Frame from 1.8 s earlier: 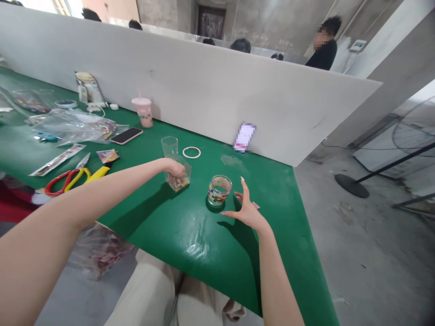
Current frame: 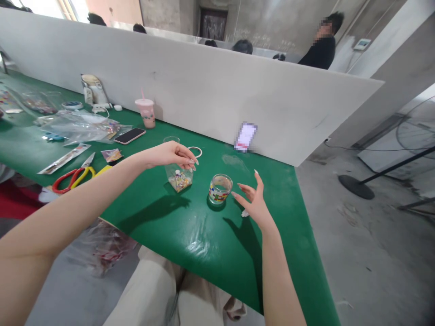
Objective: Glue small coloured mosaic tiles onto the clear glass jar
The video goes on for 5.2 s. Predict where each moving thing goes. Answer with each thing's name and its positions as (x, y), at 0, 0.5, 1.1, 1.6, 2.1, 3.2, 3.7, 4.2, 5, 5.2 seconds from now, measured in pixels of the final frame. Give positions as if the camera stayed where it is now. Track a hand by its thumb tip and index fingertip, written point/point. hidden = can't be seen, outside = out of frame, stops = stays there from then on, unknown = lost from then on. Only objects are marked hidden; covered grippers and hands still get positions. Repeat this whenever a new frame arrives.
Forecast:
pink glue tube: (245, 212) (245, 212) (245, 212) (247, 212) (242, 209) (245, 246) (245, 251) (243, 253) (238, 250) (236, 248)
left hand: (192, 164)/(196, 164) (200, 200)/(200, 199) (202, 207)/(198, 213) (197, 207)/(195, 212) (195, 209)/(198, 208) (215, 212)/(223, 217) (211, 208)/(222, 216) stops
right hand: (235, 194)/(255, 174) (240, 189)/(242, 186) (211, 209)/(223, 201) (248, 200)/(254, 216) (246, 198)/(247, 211) (232, 204)/(232, 211) (225, 207)/(228, 216) stops

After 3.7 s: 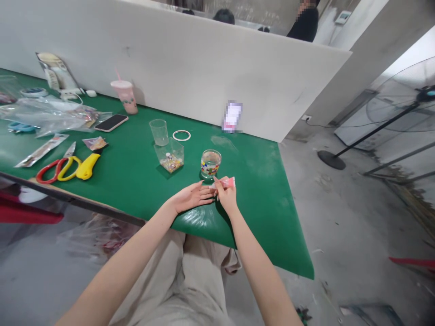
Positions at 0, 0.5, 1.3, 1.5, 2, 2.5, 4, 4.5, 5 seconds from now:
left hand: (202, 182)/(213, 188) (202, 182)/(213, 189) (203, 184)/(215, 190) (203, 184)/(215, 190) (205, 187)/(213, 191) (211, 191)/(216, 191) stops

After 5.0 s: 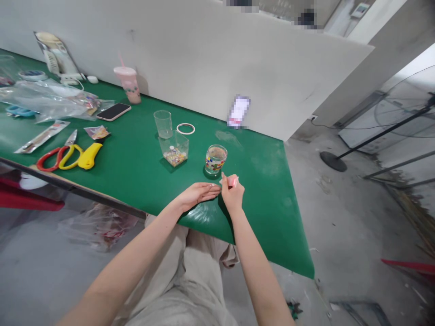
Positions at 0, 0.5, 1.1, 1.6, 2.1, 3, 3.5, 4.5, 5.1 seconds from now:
glass jar with mosaic tiles: (215, 160) (215, 160) (215, 160) (215, 160) (215, 160) (236, 160) (235, 162) (220, 163) (216, 167)
pink glue tube: (231, 181) (242, 177) (234, 176) (232, 177) (232, 177) (232, 177) (232, 177) hidden hidden
small white mosaic tile: (211, 186) (211, 183) (212, 182) (207, 182) (197, 169) (210, 165) (210, 160) hidden hidden
left hand: (215, 187)/(219, 188) (211, 188)/(218, 185) (208, 196)/(217, 186) (207, 192)/(213, 184) (197, 177)/(203, 172) (206, 174)/(215, 168) (205, 168)/(214, 164) (205, 174)/(217, 167) (206, 181)/(219, 172)
right hand: (224, 176)/(225, 185) (233, 172)/(235, 178) (235, 172)/(248, 163) (220, 173)/(239, 153) (207, 165)/(218, 150) (226, 160)/(240, 150) (235, 156)/(239, 156) (213, 175)/(229, 153) (211, 176)/(223, 156)

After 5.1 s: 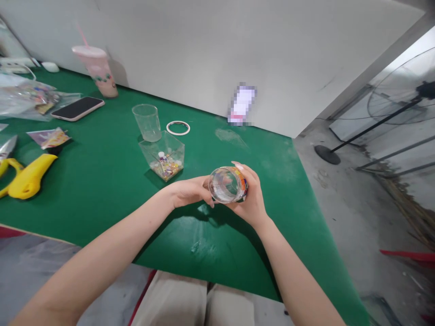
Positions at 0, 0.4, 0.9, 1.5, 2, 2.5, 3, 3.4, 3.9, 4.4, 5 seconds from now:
glass jar with mosaic tiles: (228, 185) (229, 184) (227, 185) (226, 186) (225, 186) (227, 185) (225, 185) (225, 185) (231, 181) (262, 165) (266, 169)
left hand: (216, 208)/(231, 190) (216, 206)/(229, 190) (216, 209)/(230, 189) (217, 207)/(232, 188) (215, 205)/(229, 188) (215, 203)/(230, 186) (215, 203)/(228, 187) (215, 203)/(228, 187) (210, 196)/(225, 182) (211, 165)/(212, 164) (213, 169)/(210, 179)
right hand: (220, 197)/(239, 169) (219, 196)/(237, 169) (220, 195)/(236, 169) (221, 194)/(235, 171) (220, 194)/(235, 173) (222, 192)/(236, 170) (220, 192)/(233, 171) (221, 193)/(232, 170) (221, 194)/(241, 167) (252, 166)/(268, 161) (275, 162)/(266, 161)

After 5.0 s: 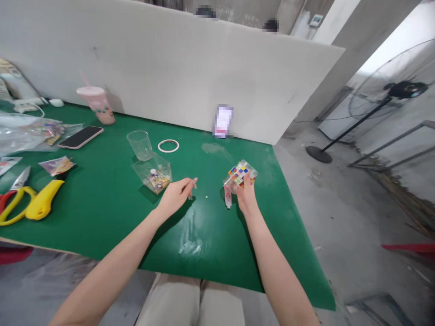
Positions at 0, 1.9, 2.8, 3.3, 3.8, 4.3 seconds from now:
glass jar with mosaic tiles: (240, 177) (245, 178) (241, 179) (232, 186) (226, 190) (221, 192)
left hand: (195, 181)/(195, 190) (161, 182)/(158, 180) (158, 185)/(162, 186) (159, 187)/(160, 186) (160, 177)/(157, 180) (158, 171)/(157, 175)
right hand: (247, 171)/(243, 170) (265, 173)/(232, 172) (263, 173)/(230, 173) (248, 177)/(223, 173) (244, 176)/(218, 174) (235, 178)/(214, 177)

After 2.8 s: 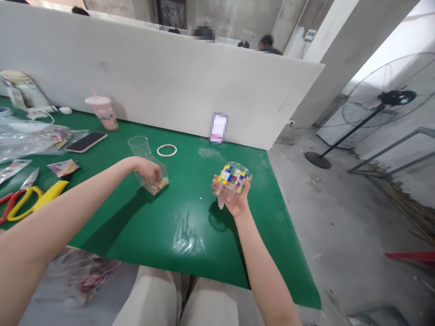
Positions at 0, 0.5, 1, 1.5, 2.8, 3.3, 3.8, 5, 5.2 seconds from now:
glass jar with mosaic tiles: (230, 180) (221, 186) (216, 190) (212, 192) (212, 189) stops
pink glue tube: (221, 200) hidden hidden hidden hidden hidden (226, 193) (244, 178) (234, 184)
left hand: (155, 186)/(158, 187) (156, 188)/(157, 187) (157, 179)/(155, 182) (156, 173)/(154, 177) (169, 185)/(169, 189) (178, 205)/(176, 207) (181, 209)/(180, 210) (197, 216)/(196, 217) (210, 207)/(207, 213)
right hand: (250, 175)/(221, 175) (236, 179)/(214, 175) (232, 177)/(210, 176) (224, 179)/(206, 179) (203, 190)/(216, 177) (211, 203)/(218, 178) (220, 202)/(231, 194) (240, 181)/(240, 185) (230, 190)/(225, 191)

